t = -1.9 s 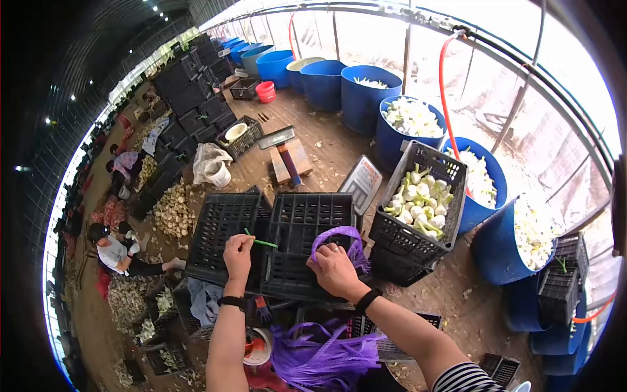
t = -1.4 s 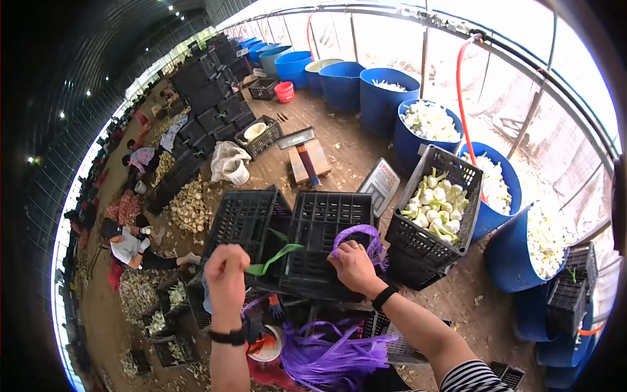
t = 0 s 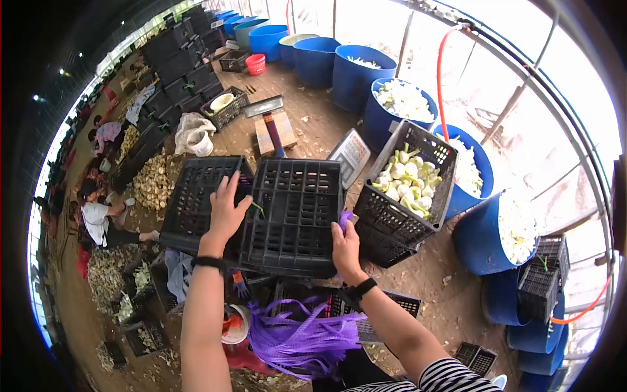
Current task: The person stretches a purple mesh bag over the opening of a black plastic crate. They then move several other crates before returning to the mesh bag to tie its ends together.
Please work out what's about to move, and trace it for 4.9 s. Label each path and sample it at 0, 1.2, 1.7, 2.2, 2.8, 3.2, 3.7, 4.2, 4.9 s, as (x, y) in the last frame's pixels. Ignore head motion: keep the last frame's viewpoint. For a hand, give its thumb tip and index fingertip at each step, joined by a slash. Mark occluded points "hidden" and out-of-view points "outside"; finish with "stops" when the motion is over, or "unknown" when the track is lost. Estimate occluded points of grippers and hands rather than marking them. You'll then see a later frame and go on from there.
black plastic crate: (293, 216) (289, 222) (323, 286) (322, 317) (330, 327) (344, 238) (324, 239) (329, 233) (333, 234)
black plastic crate: (201, 204) (205, 210) (212, 281) (226, 303) (212, 319) (233, 236) (219, 222) stops
black plastic crate: hidden (237, 225) (268, 279) (273, 269) (281, 257) (286, 249) (265, 239) hidden hidden
purple mesh bag: (346, 220) (343, 228) (380, 339) (367, 305) (388, 288) (407, 271) (391, 274) (386, 268) (383, 249)
green plastic string: hidden hidden hidden (296, 242) (267, 264) (280, 235) (261, 234) (269, 228) (273, 231)
left hand: (246, 198)/(239, 177) (188, 206)/(162, 203) (149, 309)/(165, 309) (199, 327)/(185, 314) (159, 327)/(167, 313) (198, 311)/(206, 296) (258, 260)/(250, 238) (259, 233)/(253, 232) (278, 248)/(261, 231)
right hand: (334, 221)/(336, 221) (335, 231)/(331, 229) (380, 315)/(371, 325) (358, 295)/(353, 299) (372, 321)/(363, 315) (404, 266)/(390, 257) (374, 270)/(362, 277) (376, 271)/(366, 276) (339, 256)/(337, 255)

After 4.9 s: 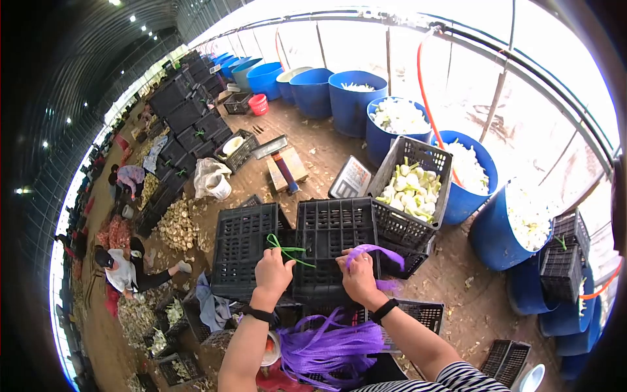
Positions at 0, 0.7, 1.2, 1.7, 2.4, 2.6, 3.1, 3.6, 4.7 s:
black plastic crate: (333, 247) (337, 247) (330, 244) (328, 243) (330, 246) (334, 245) (395, 273) (437, 344) (341, 353)
black plastic crate: hidden hidden hidden hidden (281, 260) (281, 260) (306, 273) (324, 283) (324, 283)
purple mesh bag: (377, 254) (375, 256) (366, 244) (360, 240) (366, 235) (381, 236) (441, 298) (463, 377) (416, 386)
green plastic string: (286, 251) (293, 262) (288, 258) (292, 251) (170, 312) hidden hidden hidden hidden
left hand: (291, 264)/(276, 252) (275, 257)/(280, 266) (286, 280)/(288, 252) (285, 253)/(285, 251) (156, 335)/(156, 334) (202, 323)/(187, 313) (289, 294)/(287, 279) (328, 347)/(323, 345) (330, 387)/(337, 385)
right hand: (340, 264)/(339, 264) (340, 268)/(341, 268) (336, 256)/(337, 254) (333, 251)/(336, 250) (353, 241)/(350, 241) (375, 235)/(376, 240) (431, 282)/(435, 282) (465, 357)/(471, 353) outside

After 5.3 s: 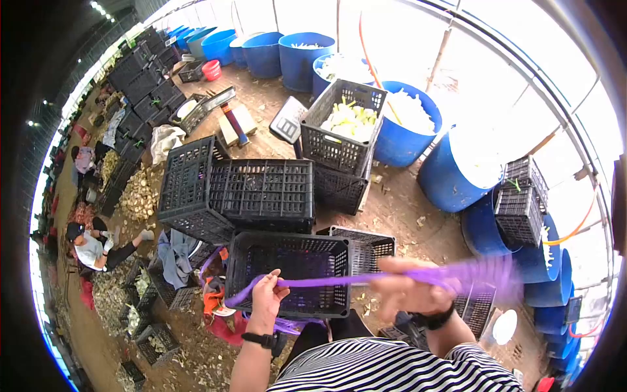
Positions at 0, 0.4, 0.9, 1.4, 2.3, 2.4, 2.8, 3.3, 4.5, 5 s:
purple mesh bag: (362, 279) (329, 256) (247, 301) (306, 293) (313, 298) (287, 306) (294, 305) (270, 289) (289, 279) (283, 270)
left hand: (271, 274)/(276, 270) (277, 282)/(273, 268) (245, 307)/(244, 306) (184, 300)/(182, 296) (216, 289)/(209, 273) (214, 273)/(210, 253) (272, 293)/(286, 272) (276, 286)/(270, 289) (226, 272)/(226, 279) (212, 244)/(216, 246)
right hand: (432, 284)/(378, 258) (317, 272)/(312, 279) (248, 303)/(247, 295) (338, 285)/(337, 285) (342, 263)/(342, 269) (318, 272)/(317, 276) (295, 268)/(294, 270) (282, 280)/(291, 275) (372, 262)/(368, 266) (359, 250)/(356, 253)

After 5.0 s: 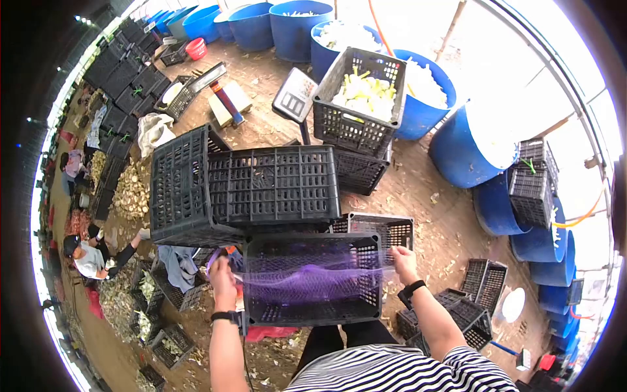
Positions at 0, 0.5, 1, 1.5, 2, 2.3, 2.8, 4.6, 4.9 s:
black plastic crate: (312, 279) (302, 294) (288, 288) (294, 294) (287, 300) (292, 301) (297, 296) (397, 297) (463, 281)
purple mesh bag: (310, 280) (296, 277) (277, 271) (283, 279) (277, 301) (286, 309) (295, 293) (397, 306) (466, 285)
left hand: (222, 257)/(226, 259) (223, 282)/(228, 290) (196, 282)/(205, 284) (214, 285)/(219, 294) (223, 325)/(231, 325) (227, 351)/(237, 359) (226, 322)/(233, 317) (330, 342)/(331, 339) (409, 327)/(414, 321)
right hand: (391, 248)/(388, 251) (358, 232)/(354, 236) (358, 219)/(353, 224) (353, 237)/(362, 247) (374, 283)/(364, 285) (391, 297)/(389, 308) (373, 274)/(380, 279) (387, 346)/(391, 333) (432, 323)/(439, 312)

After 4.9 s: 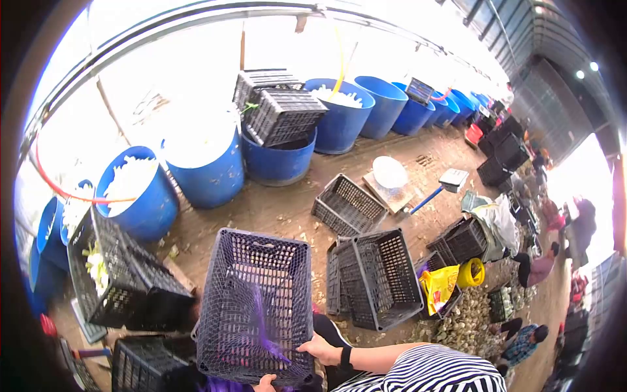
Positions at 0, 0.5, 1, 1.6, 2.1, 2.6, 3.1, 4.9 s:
black plastic crate: (257, 306) (334, 188) (357, 195) stops
black plastic crate: (152, 365) (152, 365) (152, 365) (152, 365) (144, 371) (160, 350) (173, 345) (234, 352)
purple mesh bag: (257, 312) (336, 191) (359, 197) stops
bundle of purple mesh bags: (223, 376) (223, 376) (223, 376) (223, 376) (223, 376) (223, 376) (257, 379) (261, 378)
left hand: (279, 379)/(276, 372) (288, 276)/(265, 274) (278, 377)/(257, 382) outside outside outside outside outside
right hand: (297, 347)/(295, 329) (343, 215)/(342, 211) (363, 217)/(363, 216) (184, 356)/(180, 341) (146, 380)/(146, 374) (169, 367)/(166, 356) (194, 359)/(188, 349) (269, 341)/(264, 338)

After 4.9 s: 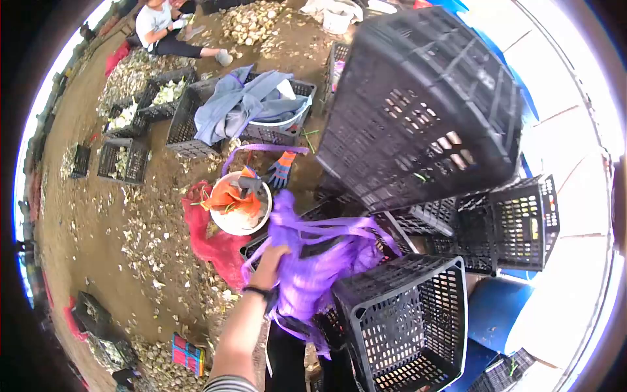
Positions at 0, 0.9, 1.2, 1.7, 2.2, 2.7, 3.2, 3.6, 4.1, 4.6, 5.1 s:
black plastic crate: (404, 328) (374, 304) (370, 296) (372, 290) stops
bundle of purple mesh bags: (309, 263) outside (76, 347) (251, 373) outside outside (163, 384) (142, 329) (183, 352) outside outside
left hand: (281, 264)/(281, 255) outside outside outside outside outside outside/(126, 389) (122, 326)/(134, 324) outside/(182, 377) outside outside
right hand: outside (432, 367)/(434, 357) (441, 345)/(455, 334) unknown

